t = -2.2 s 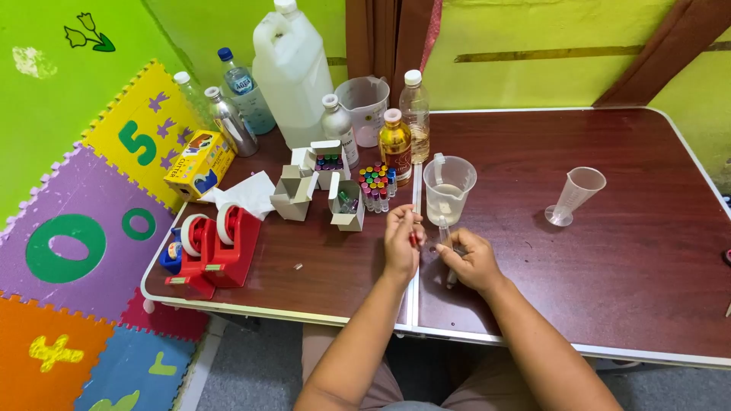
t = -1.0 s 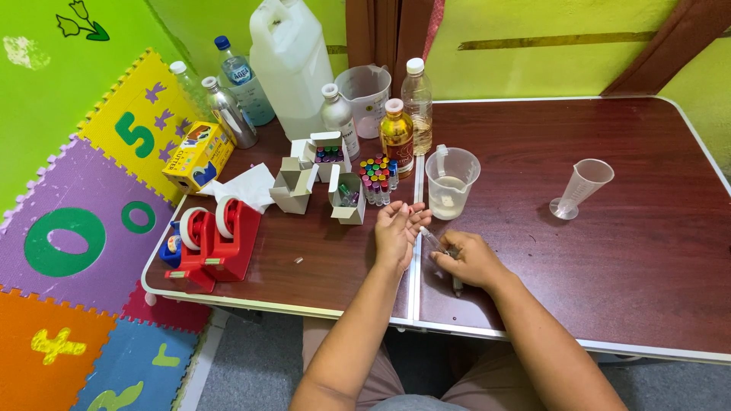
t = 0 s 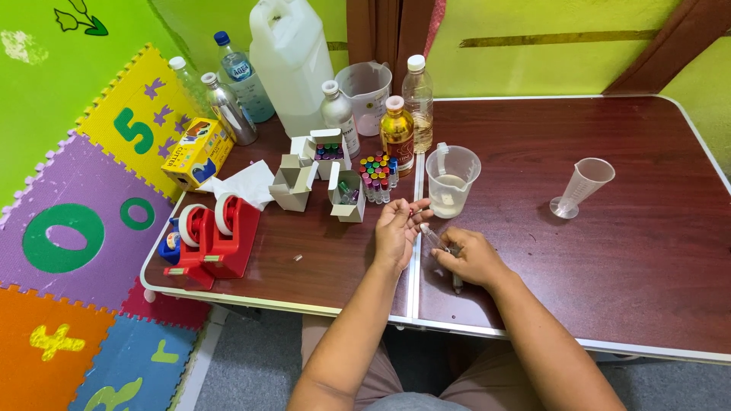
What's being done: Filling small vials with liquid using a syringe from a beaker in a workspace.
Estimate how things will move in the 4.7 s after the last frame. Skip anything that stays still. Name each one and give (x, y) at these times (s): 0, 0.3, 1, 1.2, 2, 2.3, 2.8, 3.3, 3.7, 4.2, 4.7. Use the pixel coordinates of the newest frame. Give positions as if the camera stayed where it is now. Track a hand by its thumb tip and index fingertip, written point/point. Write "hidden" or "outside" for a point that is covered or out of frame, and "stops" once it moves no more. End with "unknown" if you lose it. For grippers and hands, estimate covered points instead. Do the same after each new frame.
small red vial cap: (411, 212) (418, 213) (434, 216) (437, 216) hidden hidden (437, 220) (433, 222) hidden hidden hidden
left hand: (401, 201)/(404, 202) (420, 204)/(415, 202) (440, 216)/(436, 206) (436, 215)/(436, 203) (438, 215)/(433, 206) (439, 215)/(426, 196) (435, 216)/(424, 197) (430, 211)/(421, 203) (431, 210)/(425, 230) (431, 210)/(428, 231) (433, 214)/(430, 236)
right hand: (435, 254)/(442, 249) (437, 252)/(444, 246) (438, 249)/(445, 245) (439, 249)/(446, 246) (439, 251)/(446, 246) (439, 250)/(446, 245) (440, 249)/(447, 246) (439, 247)/(447, 246) (433, 247)/(438, 245) (445, 230)/(448, 236) (445, 227)/(450, 247)

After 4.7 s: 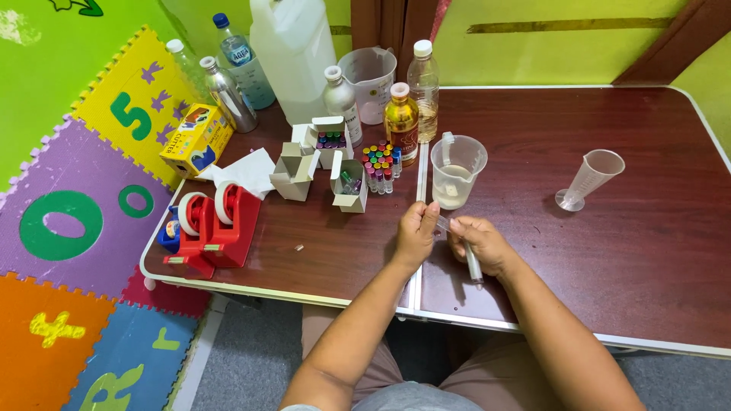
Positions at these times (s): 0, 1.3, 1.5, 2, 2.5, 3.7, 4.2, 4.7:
clear plastic syringe: (473, 261) (464, 250) (464, 249) (463, 252) (461, 249) (461, 250) (458, 252) (454, 254)
left hand: (437, 205)/(434, 227) (403, 150)/(404, 152) (402, 151)/(401, 153) (422, 178)/(416, 167) (340, 166)/(332, 166) (329, 128)/(328, 127) (340, 144)/(335, 141) (327, 128)/(323, 128)
right hand: (449, 218)/(454, 238) (450, 215)/(454, 223) stops

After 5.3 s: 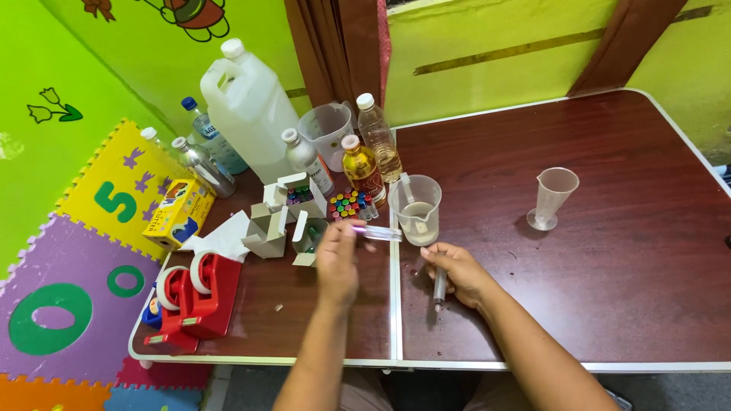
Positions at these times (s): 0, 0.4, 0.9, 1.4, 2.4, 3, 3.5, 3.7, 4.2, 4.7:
clear plastic syringe: (440, 284) (446, 280) (455, 275) (454, 278) (451, 292) (445, 296) (445, 294) (446, 293) (446, 295) (455, 292)
small glass vial (purple-capped): (383, 234) (420, 252) (412, 249) (405, 243) (415, 264) (408, 266) (411, 263) (413, 260) (408, 261) (406, 266)
small purple vial cap: (358, 229) (397, 249) (391, 248) (386, 250) (396, 263) (396, 262) (396, 262) (393, 259) (391, 270) (391, 272)
left hand: (347, 228)/(363, 225) (388, 245)/(399, 240) (383, 247)/(393, 240) (392, 251)/(388, 241) (400, 261)/(401, 263) (390, 258)/(387, 250) (384, 254)/(395, 265) (397, 259)/(399, 253) (407, 267)/(409, 252) (408, 266)/(405, 259)
right hand: (423, 251)/(426, 259) (436, 236)/(425, 250) (442, 240)/(431, 249) (440, 242)/(427, 249) (425, 254)/(426, 273) (418, 261)/(420, 275) (420, 256)/(421, 270) (423, 255)/(422, 267) (423, 254)/(420, 270) (427, 260)/(425, 255)

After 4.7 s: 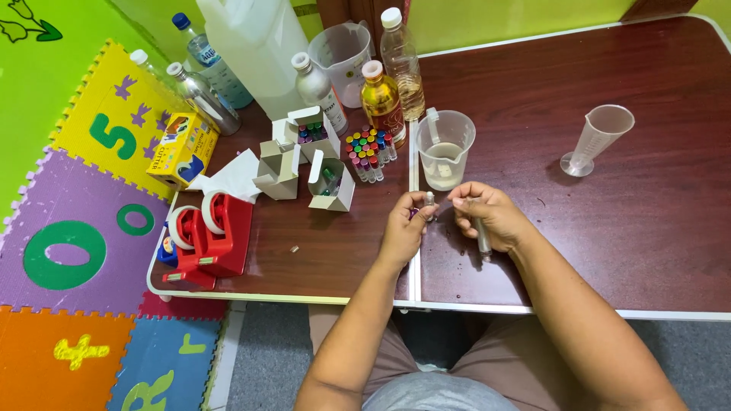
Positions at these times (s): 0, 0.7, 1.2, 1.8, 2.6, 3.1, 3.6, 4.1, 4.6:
clear plastic syringe: (481, 234) (481, 240) (476, 241) (483, 243) (494, 242) (492, 243) (484, 237) (477, 216) (504, 121)
small glass vial (purple-capped): (431, 207) (442, 212) (443, 217) (434, 213) (423, 208) (424, 210) (414, 203) stops
small white roller plug: (429, 196) (449, 208) (451, 214) (451, 212) (451, 209) (446, 216) (430, 217) stops
left hand: (432, 207)/(429, 199) (442, 216)/(445, 204) (440, 217)/(446, 208) (441, 219)/(453, 214) (420, 197)/(428, 194) (419, 197)/(426, 196) (408, 195)/(412, 191) (406, 194)/(409, 189) (411, 197)/(415, 190)
right hand: (453, 201)/(451, 195) (447, 214)/(453, 205) (442, 223)/(451, 213) (450, 224)/(456, 219) (455, 209)/(461, 210) (451, 209)/(459, 211) (459, 209)/(452, 208) (475, 197)/(469, 179) (533, 80)/(536, 66)

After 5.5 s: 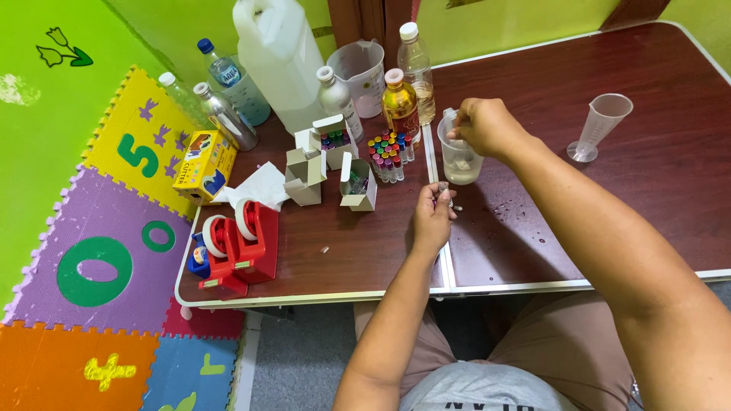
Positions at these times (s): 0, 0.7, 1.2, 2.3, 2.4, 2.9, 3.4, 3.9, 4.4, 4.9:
clear plastic syringe: (463, 139) (464, 136) (461, 142) (498, 137) (500, 145) (492, 189) stops
small glass vial (purple-capped): (445, 195) (447, 196) (448, 194) (453, 199) (460, 201) (472, 215) stops
small purple vial cap: hidden hidden hidden (440, 205) (444, 208) (456, 217) stops
left hand: (442, 192)/(445, 185) (445, 195)/(446, 188) (447, 195)/(449, 189) (454, 198)/(453, 188) (460, 202)/(461, 193) (478, 219)/(473, 205) (482, 222)/(477, 209) stops
right hand: (450, 140)/(456, 132) (443, 131)/(454, 125) (451, 146)/(455, 137) (508, 122)/(521, 108) (508, 145)/(525, 116) (490, 180)/(505, 159) (491, 177)/(504, 159) (490, 175)/(502, 160) stops

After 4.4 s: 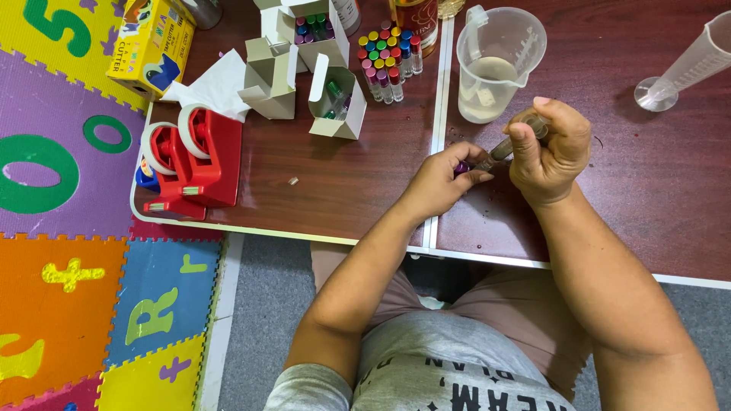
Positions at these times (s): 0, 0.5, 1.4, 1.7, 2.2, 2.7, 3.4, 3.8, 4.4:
clear plastic syringe: (514, 140) (513, 140) (532, 119) (553, 104) (570, 93) (569, 21) (495, 59) (499, 56) (541, 92)
small glass vial (purple-capped): (483, 166) (483, 166) (470, 162) (467, 158) (470, 166) stops
small purple vial cap: (461, 168) (461, 168) (446, 158) (442, 155) (448, 160) (454, 163) stops
left hand: (488, 176)/(490, 161) (488, 175)/(490, 160) (476, 155)/(473, 145) (473, 151)/(470, 142) (477, 167)/(474, 151) (478, 167)/(476, 153) stops
right hand: (519, 121)/(540, 102) (518, 119)/(536, 102) (582, 90)/(573, 74) (612, 73)/(602, 64) (631, 69)/(628, 59) (582, 14)/outside (481, 74)/(486, 58) (492, 55)/(505, 43) (599, 66)/(582, 46)

